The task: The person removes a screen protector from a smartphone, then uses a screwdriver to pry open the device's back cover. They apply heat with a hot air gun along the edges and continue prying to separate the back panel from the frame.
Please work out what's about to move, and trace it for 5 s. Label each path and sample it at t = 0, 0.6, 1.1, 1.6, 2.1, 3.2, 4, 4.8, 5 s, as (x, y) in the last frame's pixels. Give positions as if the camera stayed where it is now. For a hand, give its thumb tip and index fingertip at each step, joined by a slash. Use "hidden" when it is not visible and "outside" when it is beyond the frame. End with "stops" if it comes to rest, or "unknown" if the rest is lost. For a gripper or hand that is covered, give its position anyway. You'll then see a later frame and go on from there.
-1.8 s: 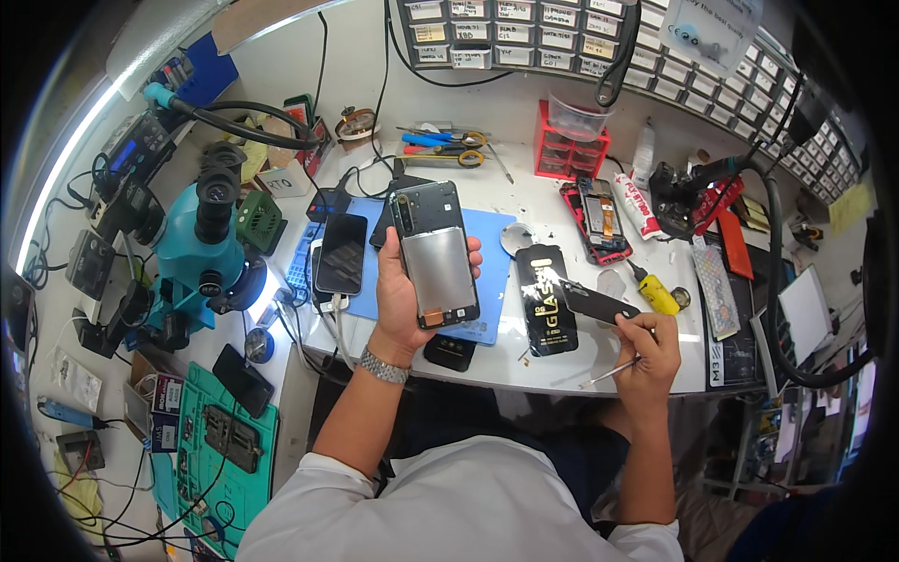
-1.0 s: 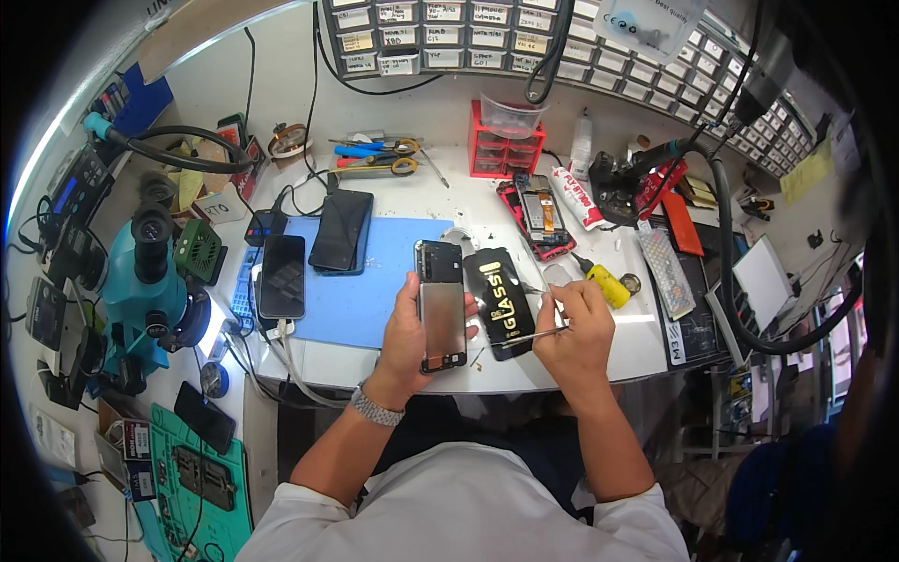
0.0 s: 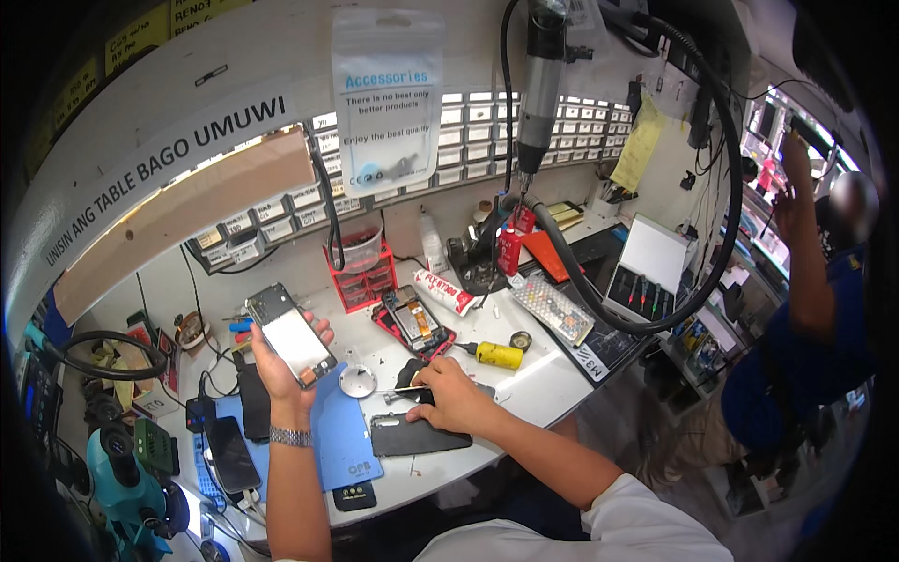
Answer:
thin metal pry tool: (409, 391) (430, 410) stops
corded silver and black electric screwdriver: (541, 91) (547, 78) outside (734, 26) (732, 71) (707, 109) (713, 117) (714, 124) (718, 124)
right hand: (410, 416)/(418, 385) (537, 91)/(565, 75) outside (699, 3)/outside (704, 40)/(732, 53) (695, 81)/(722, 104) (700, 86)/(725, 113) (707, 91)/(724, 119) (719, 96)/(736, 127)

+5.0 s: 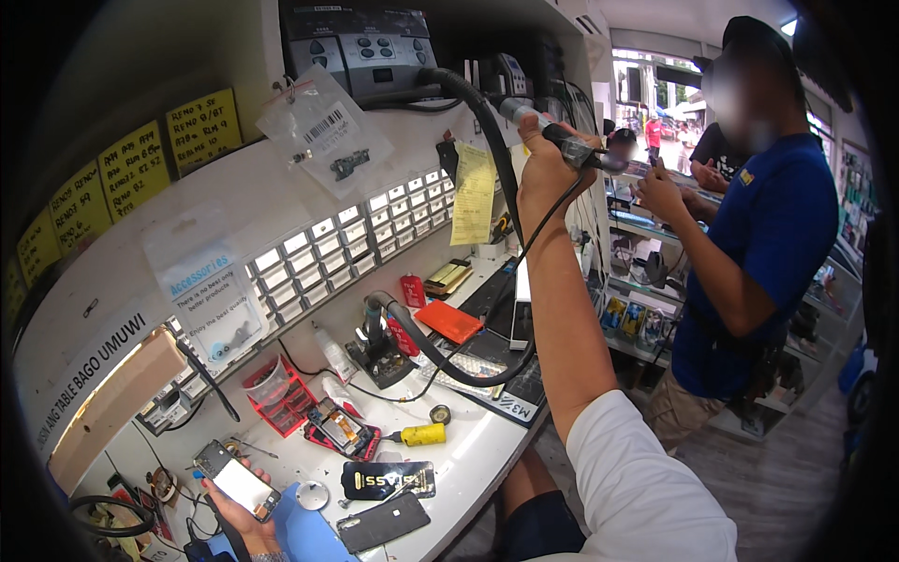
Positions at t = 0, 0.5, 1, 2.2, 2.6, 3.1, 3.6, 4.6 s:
smartphone with exposed silver interior: (236, 481) (237, 474) (239, 478) (249, 472) (250, 473) (254, 475) (260, 475) (262, 475)
corded silver and black electric screwdriver: (549, 133) (563, 106) (541, 108) (330, 456) (332, 460) (330, 471) (337, 467) (343, 466)
left hand: (203, 475)/(229, 457) (204, 470)/(229, 451) (206, 472)/(231, 454) (213, 475)/(248, 449) (215, 475)/(249, 452) (221, 474)/(255, 453) (226, 471)/(263, 456) (227, 470)/(267, 458)
right hand: (531, 110)/(563, 129) (524, 87)/(565, 97) (505, 98)/(546, 99) (316, 464)/(319, 437) (316, 475)/(318, 446) (313, 485)/(311, 458) (315, 483)/(319, 456) (323, 476)/(325, 450)

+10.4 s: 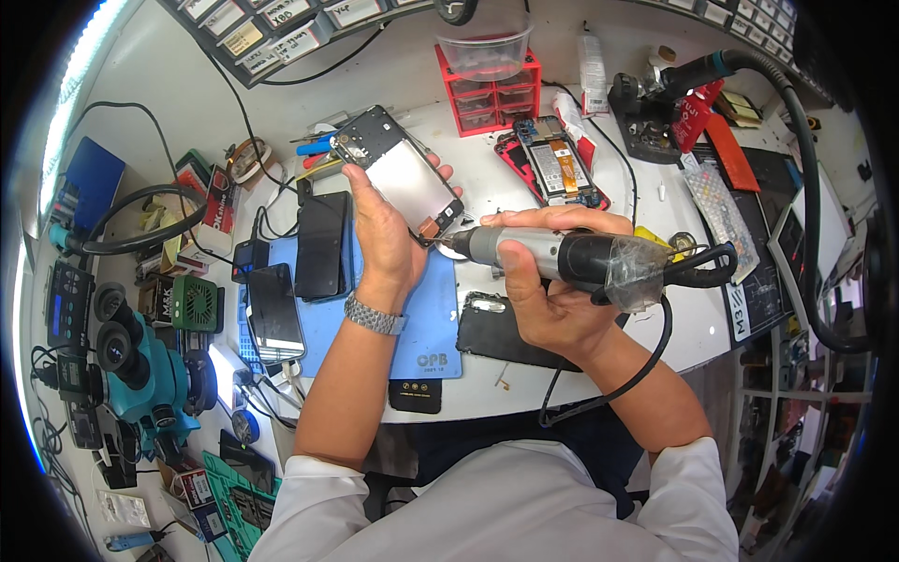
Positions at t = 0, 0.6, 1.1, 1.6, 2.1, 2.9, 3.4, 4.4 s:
smartphone with exposed silver interior: (398, 174) (402, 174) (394, 177) (387, 182) (401, 223) (404, 234) (394, 247) (421, 239)
corded silver and black electric screwdriver: (560, 256) (557, 255) (587, 202) (572, 176) (570, 188) (562, 200) (561, 197) (575, 175)
left hand: (341, 165)/(415, 149) (345, 166)/(423, 153) (408, 196)/(392, 149) (416, 187)/(386, 162) (420, 213)/(418, 189) (425, 229)/(426, 202) (414, 246)/(419, 218) (439, 235)/(442, 208)
right hand: (491, 252)/(546, 210) (488, 252)/(543, 209) (532, 192)/(581, 149) (529, 170)/(562, 136) (524, 183)/(570, 146) (510, 198)/(545, 167) (514, 192)/(546, 167) (529, 165)/(563, 144)

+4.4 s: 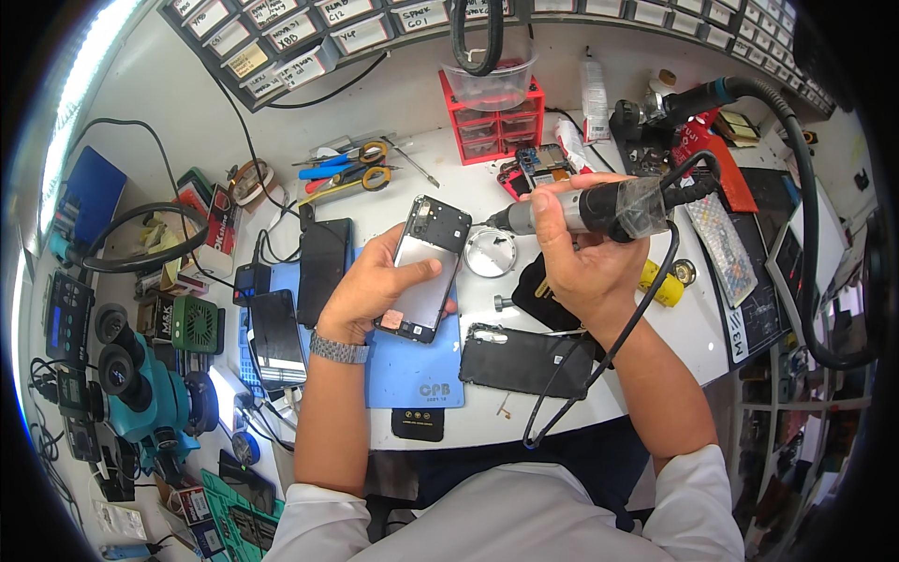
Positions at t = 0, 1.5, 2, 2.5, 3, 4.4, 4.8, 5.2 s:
smartphone with exposed silver interior: (424, 270) (432, 275) stops
corded silver and black electric screwdriver: (579, 211) (580, 210) (585, 218) (582, 220) (580, 226) (583, 230) (580, 234) (571, 237)
left hand: (443, 267)/(445, 238) (450, 275)/(455, 247) stops
right hand: (534, 201)/(568, 179) (532, 204)/(568, 176) (534, 204)/(576, 179) (531, 205)/(571, 183) (524, 215)/(562, 191) (522, 219)/(572, 187) (514, 224)/(565, 189) (506, 228)/(550, 196)

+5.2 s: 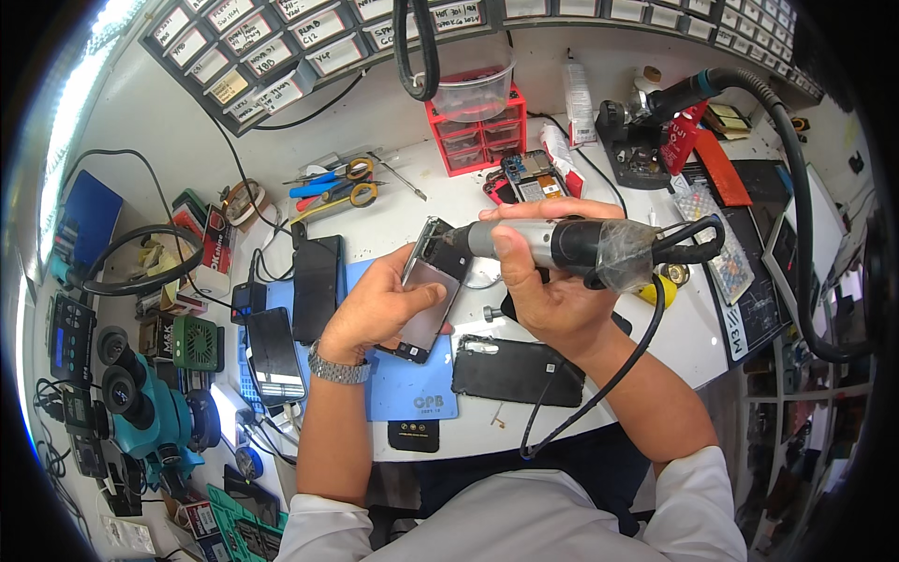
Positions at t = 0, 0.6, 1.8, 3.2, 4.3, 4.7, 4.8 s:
smartphone with exposed silver interior: (426, 289) (423, 290) (422, 290) (385, 219) (389, 226) stops
corded silver and black electric screwdriver: (553, 246) (548, 260) (544, 254) (585, 197) (587, 241) (654, 174) (682, 197)
left hand: (441, 292)/(441, 259) (444, 291)/(445, 255) (443, 290)/(445, 257) (394, 202)/(397, 194) (350, 198)/(394, 189) (324, 208)/(381, 181) (322, 210)/(380, 182)
right hand: (487, 241)/(530, 206) (481, 260)/(519, 223) (498, 244)/(530, 215) (539, 180)/(569, 171) (567, 204)/(592, 179) (652, 215)/(665, 177) (669, 228)/(682, 185)

